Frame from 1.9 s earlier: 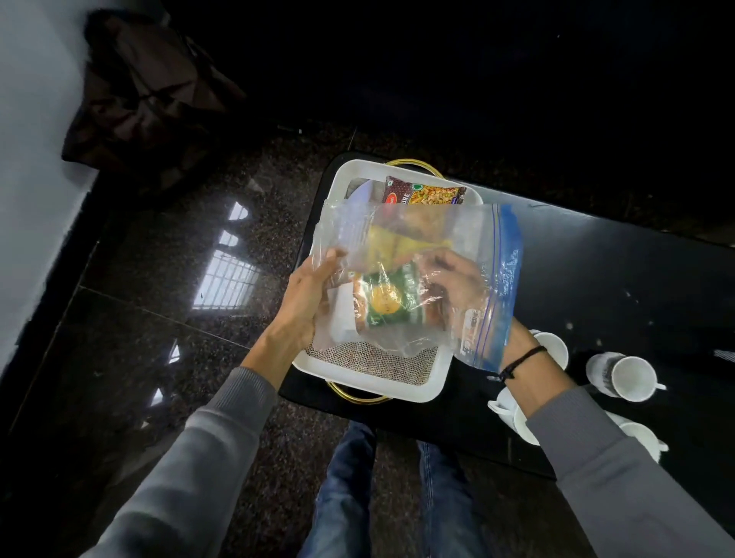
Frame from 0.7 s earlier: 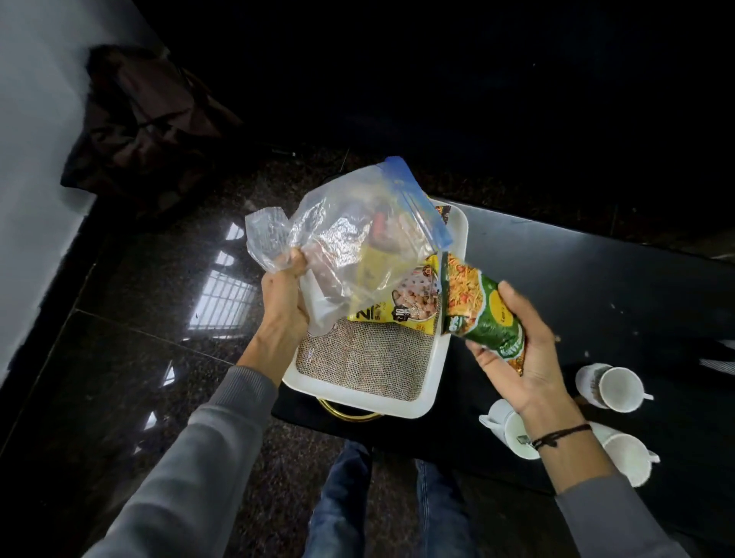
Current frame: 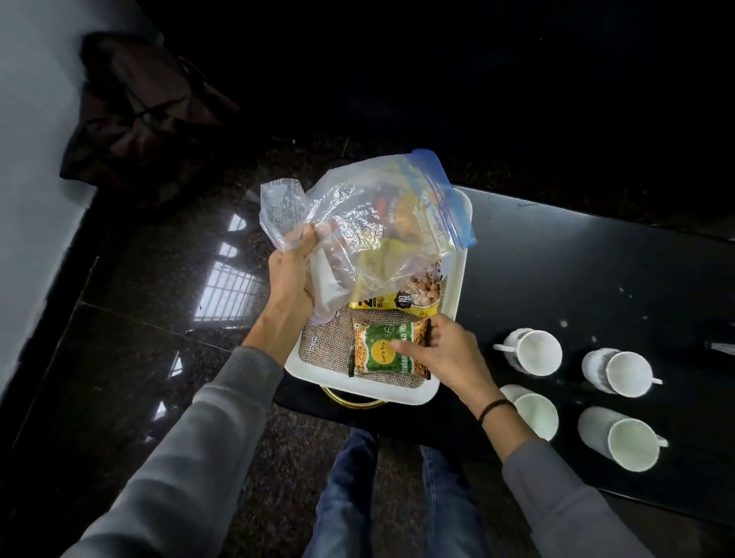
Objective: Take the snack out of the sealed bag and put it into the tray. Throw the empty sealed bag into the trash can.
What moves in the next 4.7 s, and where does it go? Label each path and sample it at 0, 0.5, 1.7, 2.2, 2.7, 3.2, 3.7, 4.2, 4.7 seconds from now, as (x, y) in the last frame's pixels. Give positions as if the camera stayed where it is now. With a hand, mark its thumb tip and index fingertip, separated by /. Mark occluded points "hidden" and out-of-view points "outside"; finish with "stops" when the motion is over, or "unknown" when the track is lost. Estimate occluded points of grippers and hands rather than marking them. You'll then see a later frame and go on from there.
clear zip bag with blue seal: (370, 228) (393, 246) (448, 295) (466, 318) (557, 319) outside outside outside outside
left hand: (321, 230)/(325, 236) (331, 246)/(342, 250) (455, 282)/(462, 226) (510, 330)/(495, 309) outside outside outside outside outside
right hand: (388, 343)/(412, 330) (513, 241)/(458, 258) (496, 313)/(528, 226) (541, 343)/(537, 325) outside outside outside outside outside

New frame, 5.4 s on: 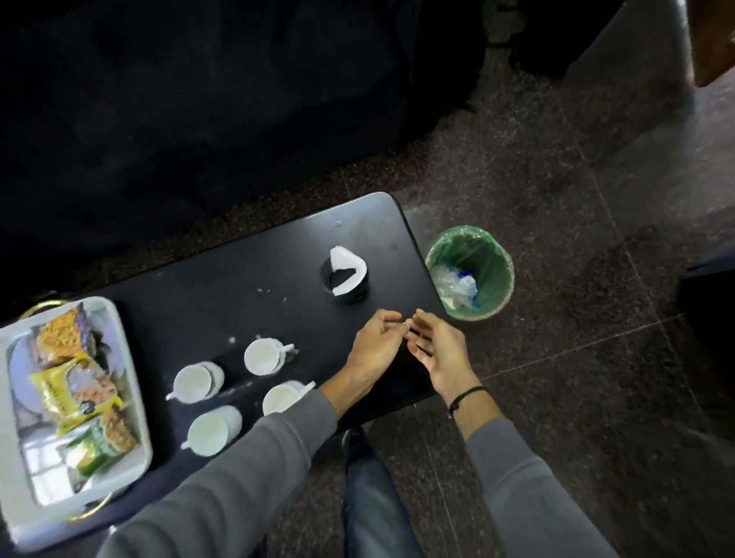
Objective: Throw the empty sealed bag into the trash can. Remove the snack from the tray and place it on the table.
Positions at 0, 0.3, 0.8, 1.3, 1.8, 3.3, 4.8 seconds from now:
yellow soya chunks packet: (76, 391) (76, 391) (76, 391) (89, 382) (100, 379) (101, 343) (171, 301)
left hand: (405, 324)/(405, 316) (310, 351)/(312, 338) (111, 405)/(124, 396) (35, 422)/(37, 411) (25, 384)/(44, 393) (33, 334)/(60, 329) (153, 322)/(147, 291)
right hand: (414, 315)/(409, 318) (318, 333)/(313, 339) (120, 390)/(117, 398) (68, 383)/(94, 372) (68, 347)/(85, 353) (65, 334)/(81, 331) (175, 296)/(183, 289)

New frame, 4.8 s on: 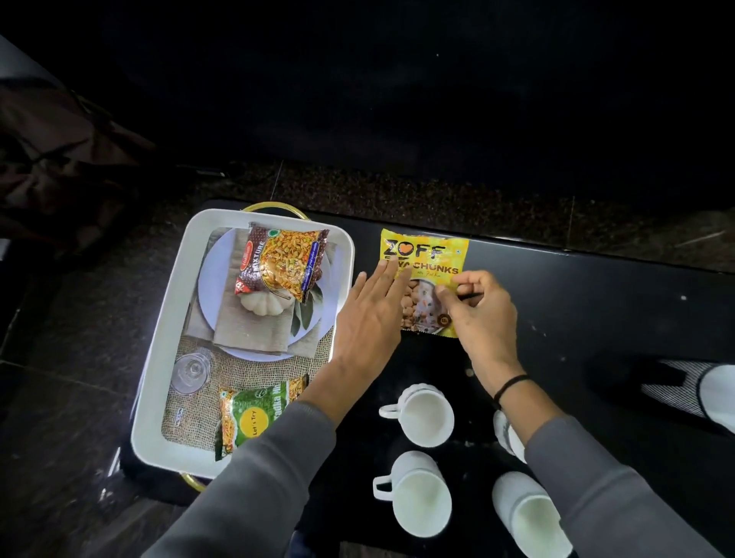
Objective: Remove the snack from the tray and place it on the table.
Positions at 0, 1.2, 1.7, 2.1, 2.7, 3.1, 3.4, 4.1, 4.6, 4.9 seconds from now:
green snack packet: (262, 416) (262, 416) (262, 416) (262, 416) (262, 416) (262, 416) (262, 416) (262, 416) (239, 398) (231, 371)
brown mixture snack packet: (281, 262) (277, 264) (336, 279) (421, 293) (506, 294) stops
left hand: (391, 299)/(405, 258) (269, 252)/(262, 256) (333, 270)/(330, 268) (427, 276)/(417, 272) (483, 280)/(468, 270) (483, 295)/(485, 260) (471, 300)/(473, 264) (245, 358)/(244, 344) (223, 381)/(220, 382) (221, 362)/(228, 339)
right hand: (439, 284)/(450, 280) (297, 277)/(311, 286) (337, 279)/(351, 286) (443, 269)/(424, 283) (535, 279)/(530, 287) (528, 290)/(541, 290) (511, 289)/(518, 290) (290, 361)/(305, 368) (250, 358)/(277, 368) (233, 389)/(256, 367)

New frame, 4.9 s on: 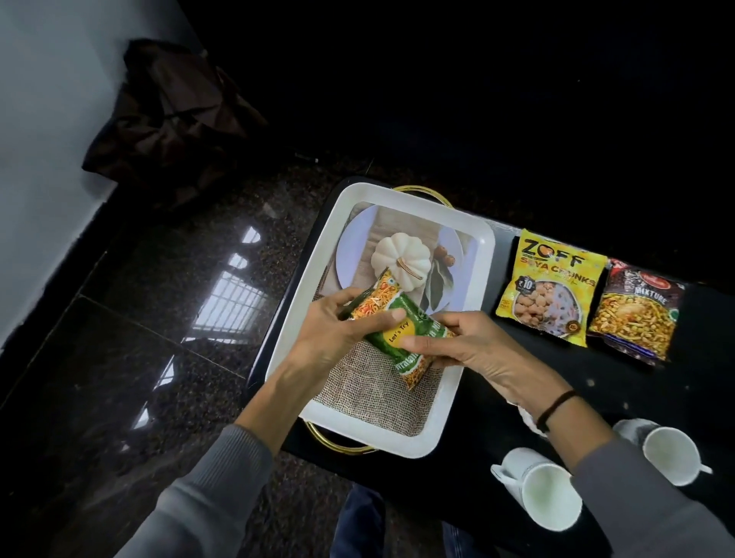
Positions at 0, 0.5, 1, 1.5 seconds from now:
green snack packet: (397, 329) (505, 306) (668, 332) outside
left hand: (400, 317)/(386, 301) (501, 303)/(490, 291) (669, 311)/(644, 306) outside/(701, 318)
right hand: (405, 345)/(405, 332) (520, 312)/(500, 303) (690, 322)/(640, 322) outside

